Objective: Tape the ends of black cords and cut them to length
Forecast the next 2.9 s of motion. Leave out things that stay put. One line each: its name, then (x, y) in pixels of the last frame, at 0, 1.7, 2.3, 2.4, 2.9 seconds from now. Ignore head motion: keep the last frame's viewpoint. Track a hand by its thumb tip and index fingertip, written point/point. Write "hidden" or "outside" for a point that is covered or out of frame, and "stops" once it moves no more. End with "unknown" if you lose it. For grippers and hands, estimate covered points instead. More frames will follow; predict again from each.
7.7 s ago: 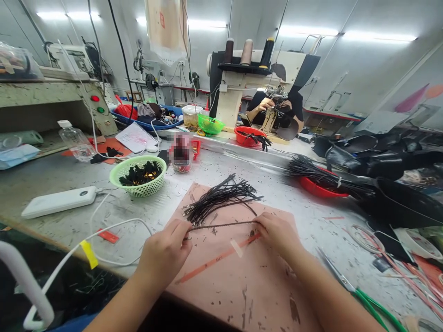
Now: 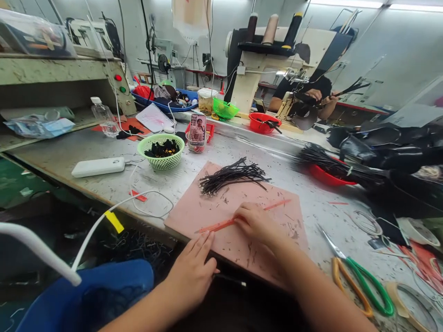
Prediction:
black cord with metal tip: (230, 279) (233, 270) (233, 269) (233, 268) (233, 264)
left hand: (214, 268)/(210, 269) (217, 254)/(217, 261) (219, 255)/(216, 262) (218, 254)/(216, 260) (215, 251)/(218, 249)

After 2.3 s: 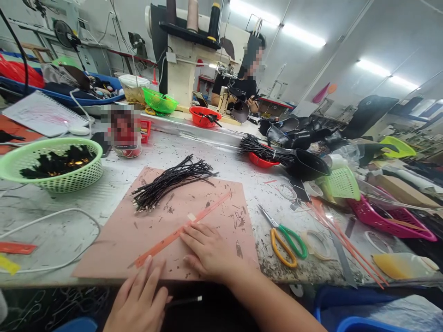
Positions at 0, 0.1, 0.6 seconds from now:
black cord with metal tip: (185, 301) (184, 299) (186, 292)
left hand: (163, 294)/(164, 301) (163, 293)/(164, 299) (160, 289)/(167, 282)

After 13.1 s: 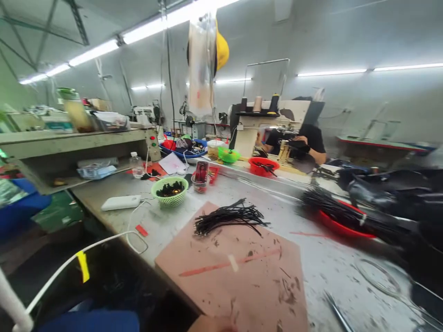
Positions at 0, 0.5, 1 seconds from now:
red sheet: hidden (187, 268) (144, 162)

